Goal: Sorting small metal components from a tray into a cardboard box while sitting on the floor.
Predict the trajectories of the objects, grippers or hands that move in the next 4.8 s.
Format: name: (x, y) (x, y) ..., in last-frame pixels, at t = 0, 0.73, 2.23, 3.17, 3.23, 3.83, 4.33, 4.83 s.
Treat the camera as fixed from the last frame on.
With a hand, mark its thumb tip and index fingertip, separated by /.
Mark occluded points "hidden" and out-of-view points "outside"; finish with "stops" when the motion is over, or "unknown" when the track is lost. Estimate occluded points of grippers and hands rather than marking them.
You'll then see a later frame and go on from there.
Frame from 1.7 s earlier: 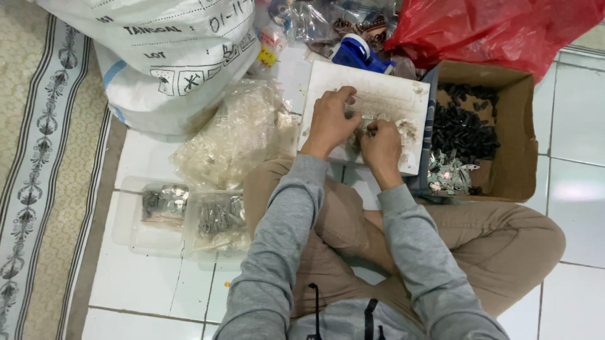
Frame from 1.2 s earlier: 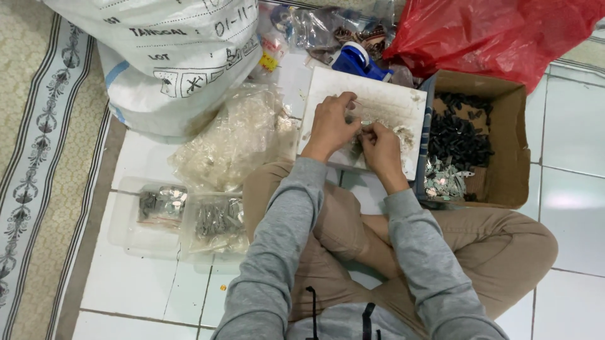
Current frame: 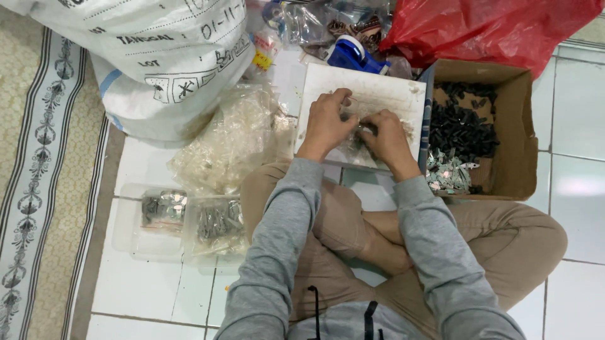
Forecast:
small clear plastic bag of metal parts: (356, 136) (355, 134) (366, 126) (356, 135) (355, 130) (368, 127) (250, 145) (165, 214)
left hand: (355, 119)/(351, 95) (354, 120)/(349, 97) (357, 112)/(361, 109) (348, 122)/(345, 122) (348, 121)/(345, 122) (348, 119)/(347, 119) (224, 169)/(225, 162) (171, 229)/(171, 227)
right hand: (362, 133)/(362, 121) (362, 126)/(360, 125) (374, 120)/(374, 126) (355, 148)/(360, 121) (352, 153)/(353, 123) (359, 132)/(371, 118) (255, 136)/(263, 124) (180, 199)/(170, 184)

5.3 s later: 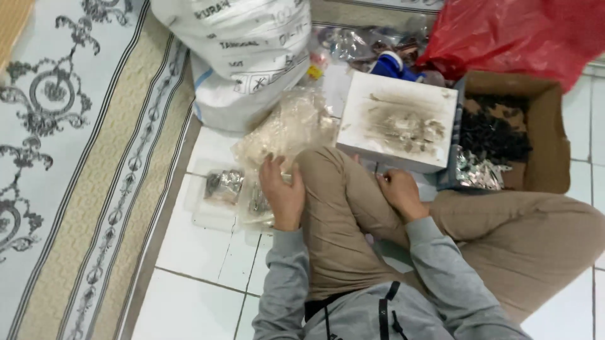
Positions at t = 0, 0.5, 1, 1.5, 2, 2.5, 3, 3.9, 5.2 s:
left hand: (295, 164)/(285, 158) (380, 199)/(373, 183) (374, 182)/(371, 173) (377, 178)/(369, 173) (386, 135)/(352, 109) (407, 132)/(383, 105) (450, 174)/(449, 179) (453, 175)/(451, 179) (483, 149)/(483, 147)
right hand: (377, 176)/(384, 178) (395, 190)/(402, 197) (401, 220)/(412, 226) (372, 232)/(381, 233) (429, 179)/(453, 166) (479, 167)/(481, 166) (474, 175)/(471, 183) (481, 173)/(469, 180) (485, 157)/(482, 151)

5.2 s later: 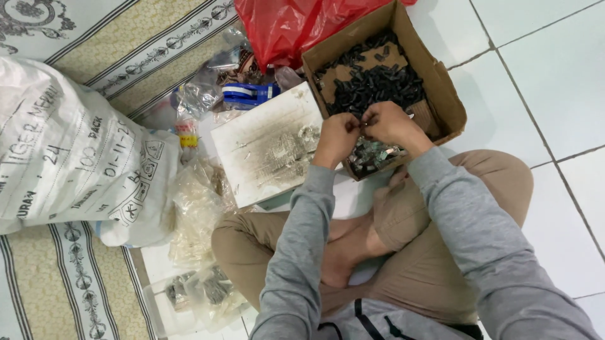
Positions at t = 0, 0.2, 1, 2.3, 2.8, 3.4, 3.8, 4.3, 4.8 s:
small metal clip with black tip: (361, 124) (328, 127) (266, 139) (269, 147) (269, 147) (269, 147) (269, 147) hidden hidden
handful of shiny metal pieces: hidden hidden hidden (382, 132) (388, 129) (385, 118) (307, 132) (275, 145) (275, 147)
left hand: (357, 127)/(359, 123) (325, 135)/(325, 129) (295, 150)/(284, 134) (371, 141)/(375, 140) (382, 133)/(382, 124) (377, 124)/(377, 116) (296, 142)/(295, 133) (267, 154)/(259, 148) (280, 154)/(253, 147)
right hand: (365, 132)/(362, 124) (331, 134)/(328, 126) (352, 126)/(347, 116) (391, 136)/(386, 130) (385, 138)/(389, 128) (381, 126)/(384, 114) (306, 138)/(305, 126) (280, 146)/(274, 135) (266, 133)/(261, 130)

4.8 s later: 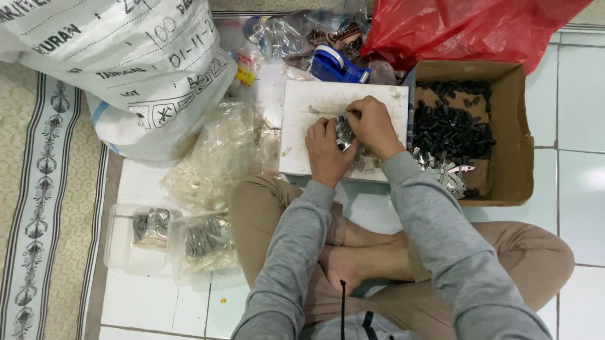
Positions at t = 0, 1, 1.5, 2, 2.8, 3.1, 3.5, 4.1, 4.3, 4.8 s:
left hand: (355, 141)/(335, 120) (359, 135)/(345, 113) (334, 145)/(335, 125) (358, 156)/(357, 153) (380, 164)/(357, 119) (371, 145)/(359, 120) (375, 147)/(367, 128) (329, 132)/(326, 123) (329, 132)/(326, 122) (356, 154)/(332, 120)
right hand: (350, 114)/(346, 108) (458, 120)/(465, 119) (369, 139)/(374, 119) (367, 155)/(367, 144) (418, 136)/(419, 128) (447, 146)/(453, 139) (414, 178)/(423, 169) (430, 167)/(432, 163) (427, 158)/(434, 155) (353, 136)/(357, 125)

